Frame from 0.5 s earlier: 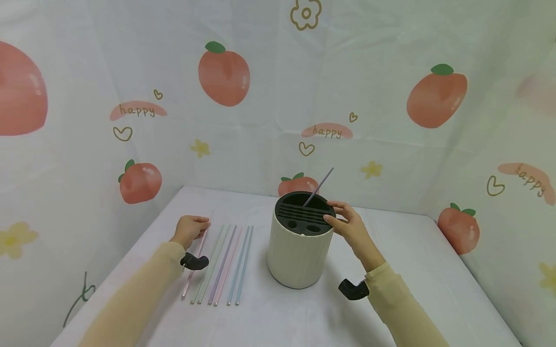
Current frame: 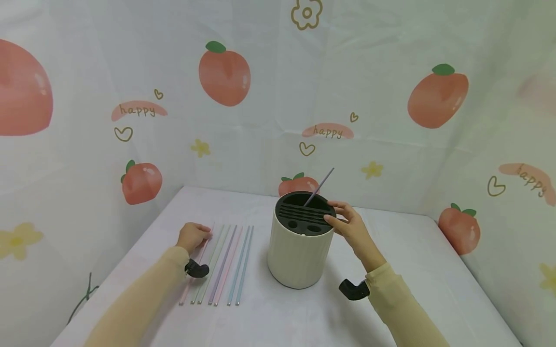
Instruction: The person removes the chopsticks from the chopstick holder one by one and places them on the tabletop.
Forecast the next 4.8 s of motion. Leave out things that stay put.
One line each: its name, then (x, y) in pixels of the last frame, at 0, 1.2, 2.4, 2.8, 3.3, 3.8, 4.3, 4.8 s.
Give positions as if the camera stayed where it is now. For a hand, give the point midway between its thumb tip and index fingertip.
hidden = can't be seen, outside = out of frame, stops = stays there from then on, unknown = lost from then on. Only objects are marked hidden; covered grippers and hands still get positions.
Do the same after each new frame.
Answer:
purple chopstick: (317, 189) (317, 189) (318, 189) (317, 192) (283, 147) (214, 181) (194, 245) (189, 260)
left hand: (206, 237) (225, 196) (323, 181) (323, 185) (275, 120) (212, 149) (200, 214) (197, 235)

